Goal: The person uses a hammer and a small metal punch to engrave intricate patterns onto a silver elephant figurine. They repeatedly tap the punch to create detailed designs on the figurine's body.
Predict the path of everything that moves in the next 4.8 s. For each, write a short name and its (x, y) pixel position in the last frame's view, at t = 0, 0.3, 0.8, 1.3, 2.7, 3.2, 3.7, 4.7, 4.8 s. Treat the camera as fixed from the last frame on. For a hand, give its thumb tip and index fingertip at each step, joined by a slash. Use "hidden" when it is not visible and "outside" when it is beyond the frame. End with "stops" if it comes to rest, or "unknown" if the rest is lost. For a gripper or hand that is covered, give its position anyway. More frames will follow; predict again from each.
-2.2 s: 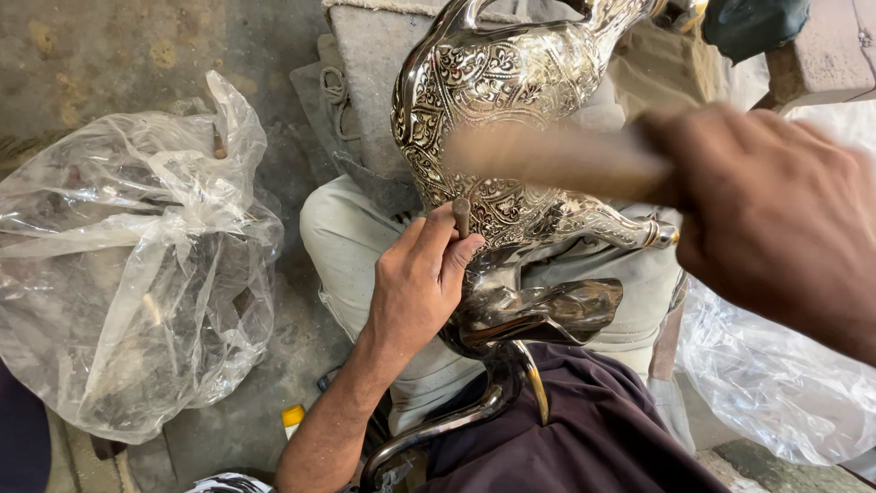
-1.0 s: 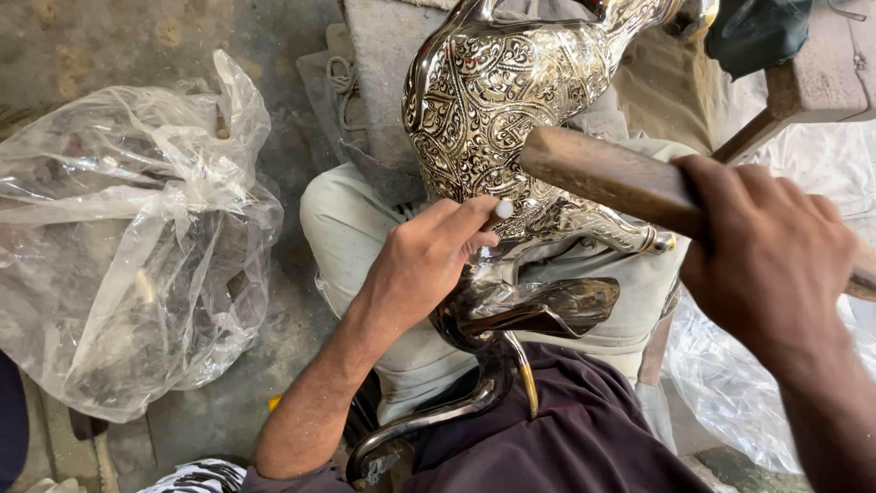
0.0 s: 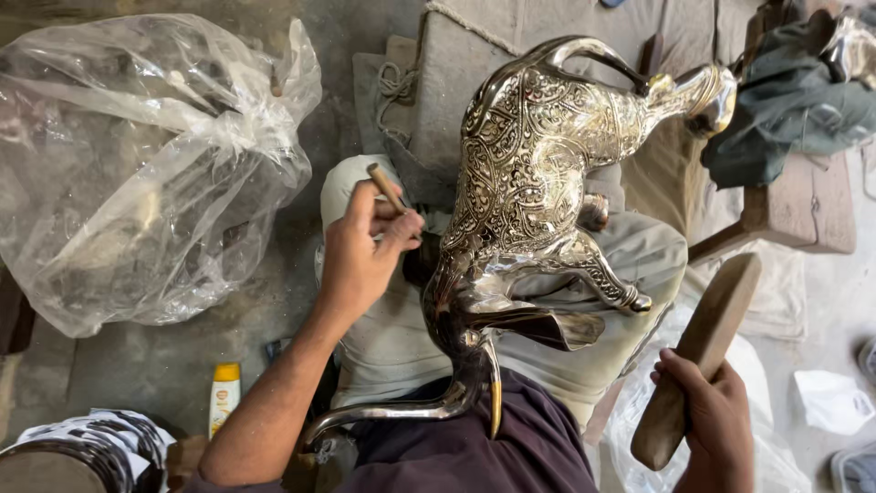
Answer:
wooden mallet stick: (699, 359) (765, 296) (619, 164) (534, 204) (568, 177) (602, 154) (576, 195) (620, 156) (614, 161)
small metal punch: (391, 194) (453, 204) (464, 217) hidden (473, 219) (481, 218) (486, 216) (497, 214) (505, 214)
left hand: (415, 213)/(404, 199) (473, 228)/(460, 212) (477, 242)/(470, 211) (476, 241)/(472, 222) (482, 243)/(478, 206) (487, 242)/(481, 202) (483, 243)/(481, 210) (491, 240)/(493, 202) (489, 239)/(499, 202)
right hand: (672, 350)/(673, 347) (675, 342)/(690, 301) (586, 263)/(639, 202) (589, 219)/(602, 190) (587, 210)/(589, 169) (572, 207)/(583, 182) (605, 211)/(609, 175) (604, 217)/(620, 178) (607, 219)/(618, 198)

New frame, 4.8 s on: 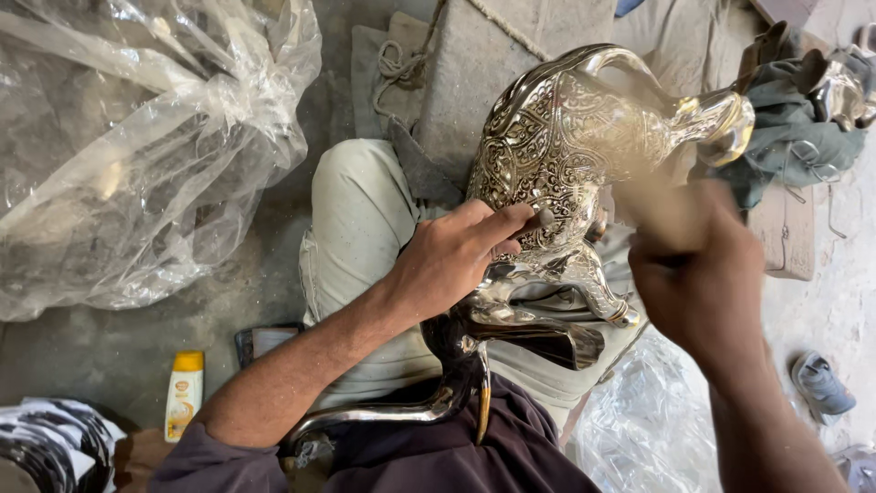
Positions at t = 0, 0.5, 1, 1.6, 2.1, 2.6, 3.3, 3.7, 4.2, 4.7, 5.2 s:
wooden mallet stick: (650, 185) (689, 180) (767, 137) (709, 161) (731, 141) (689, 213) (704, 239) (702, 246) (694, 271) (688, 274) (789, 238)
small metal punch: (535, 223) (492, 210) (513, 218) (511, 212) (520, 212) (521, 214) (521, 218) (521, 219) (516, 228) (518, 232) (533, 235)
left hand: (511, 246)/(534, 211) (500, 238)/(506, 194) (514, 250)/(516, 204) (510, 248)/(511, 207) (513, 250)/(519, 204) (511, 251)/(525, 206) (510, 253)/(525, 212) (509, 253)/(527, 209) (508, 255)/(533, 213) (506, 245)/(542, 216) (512, 255)/(539, 222)
right hand: (635, 240)/(649, 221) (678, 253)/(717, 184) (705, 242)/(740, 168) (696, 238)/(715, 157) (670, 240)/(699, 165) (683, 246)/(688, 186) (704, 251)/(728, 193) (698, 272)/(703, 215) (698, 299)/(703, 232) (696, 293)/(717, 221) (695, 283)/(728, 241)

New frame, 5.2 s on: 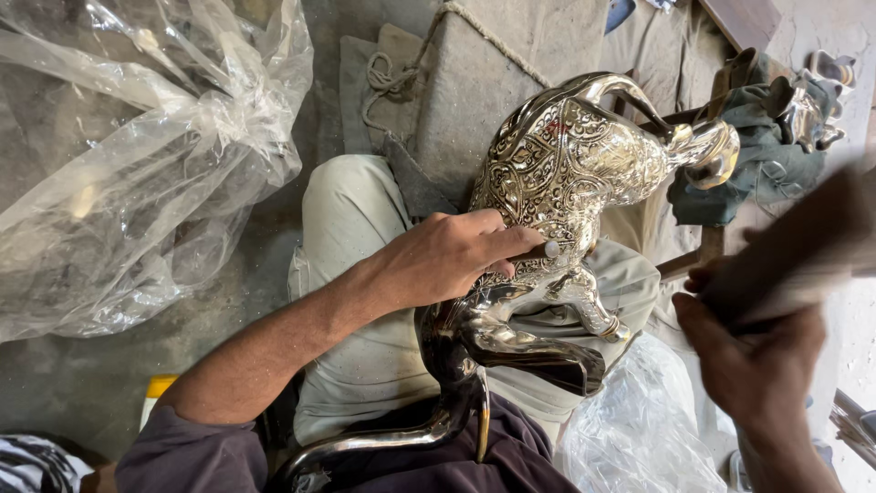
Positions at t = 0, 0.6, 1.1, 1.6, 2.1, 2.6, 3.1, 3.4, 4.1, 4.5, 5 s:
wooden mallet stick: (787, 260) (722, 268) (788, 295) (709, 287) (714, 244) (697, 235) (628, 226) (656, 257) (649, 256) (627, 173) (604, 168)
small metal punch: (538, 252) (540, 256) (544, 259) (503, 234) (502, 236) (496, 252) (495, 245) (492, 242) (485, 236) (500, 229) (504, 231)
left hand: (515, 270)/(546, 239) (512, 266)/(549, 241) (507, 260)/(547, 247) (506, 252)/(516, 237) (512, 261)/(511, 229) (512, 270)/(509, 251) (506, 269)/(509, 249) (508, 269)/(514, 254) (511, 251)/(506, 229) (516, 254)/(510, 234) (519, 254)/(513, 238)
right hand: (696, 301)/(728, 261) (700, 294)/(727, 241) (694, 293)/(744, 248) (708, 307)/(733, 258) (703, 235)/(721, 234) (701, 244)/(732, 211) (652, 252)/(662, 215) (641, 251)/(641, 225) (647, 270)/(668, 229) (642, 277)/(688, 174) (660, 240)/(662, 188)

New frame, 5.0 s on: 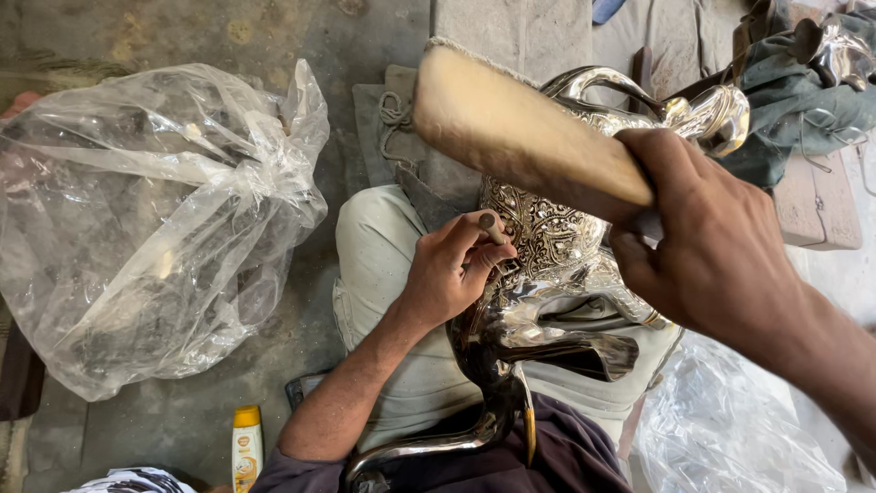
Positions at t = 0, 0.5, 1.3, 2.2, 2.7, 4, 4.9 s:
wooden mallet stick: (561, 157) (584, 169) (655, 230) (701, 299) (778, 225) (581, 190) (574, 206)
small metal punch: (494, 233) (500, 231) (491, 251) (416, 246) (471, 244) (483, 254) hidden
left hand: (512, 252)/(503, 237) (512, 249)/(510, 222) (500, 261)/(500, 241) (439, 261)/(422, 250) (486, 249)/(475, 235) (494, 261)/(497, 251) (503, 265)/(502, 257)
right hand: (630, 213)/(620, 164) (632, 215)/(643, 151) (682, 239)/(673, 196) (672, 291)/(673, 295) (715, 266)/(750, 243) (521, 173)/(512, 154) (559, 195)/(535, 174)

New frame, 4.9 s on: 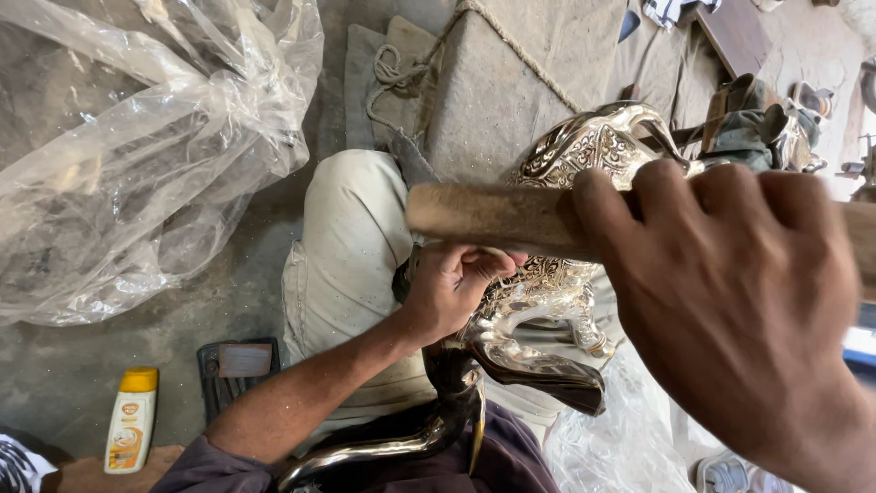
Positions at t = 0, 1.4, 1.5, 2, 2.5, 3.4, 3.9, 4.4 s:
wooden mallet stick: (643, 227) (647, 261) (612, 249) (639, 271) (576, 317) (601, 300) (681, 260) (709, 336)
small metal punch: hidden hidden hidden hidden (474, 274) hidden hidden (564, 218)
engraved silver elephant figurine: (537, 274) (537, 274) (537, 274) (537, 274) (537, 274) (547, 220) (551, 198) (573, 205)
left hand: (509, 264)/(509, 255) (512, 282)/(512, 267) (497, 285)/(505, 260) (503, 295)/(504, 279) (502, 282)/(497, 259) unknown
right hand: (629, 210)/(608, 179) (662, 271)/(637, 225) (663, 255)/(635, 217) (657, 272)/(631, 239) (654, 241)/(660, 224) (577, 342)/(562, 322) (641, 306)/(615, 315) (661, 358)/(655, 359)

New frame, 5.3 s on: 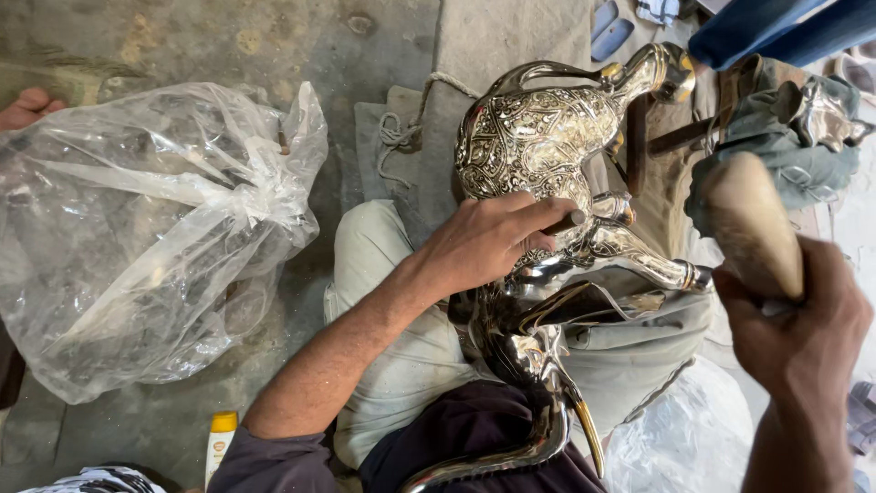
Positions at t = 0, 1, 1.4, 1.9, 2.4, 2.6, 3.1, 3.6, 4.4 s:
wooden mallet stick: (760, 236) (696, 199) (693, 206) (702, 186) (715, 212) (697, 257) (669, 243) (722, 259) (731, 296)
small metal punch: (565, 222) (562, 223) (564, 223) (564, 226) (567, 229) (566, 238) (573, 231) (521, 228) (439, 223)
left hand: (557, 247)/(573, 209) (547, 240)/(568, 209) (533, 231)/(561, 212) (534, 233)/(563, 214) (538, 239)/(560, 226) (541, 243)/(567, 227) (547, 244)/(564, 226) (548, 245)/(573, 233) (466, 234)/(451, 217)
right hand: (716, 274)/(771, 252) (709, 222)/(715, 183) (705, 218)/(715, 184) (700, 228)/(710, 207) (697, 262)/(707, 230) (705, 264)/(722, 235) (689, 271)/(704, 245) (678, 302)/(698, 281) (689, 325)/(711, 299)

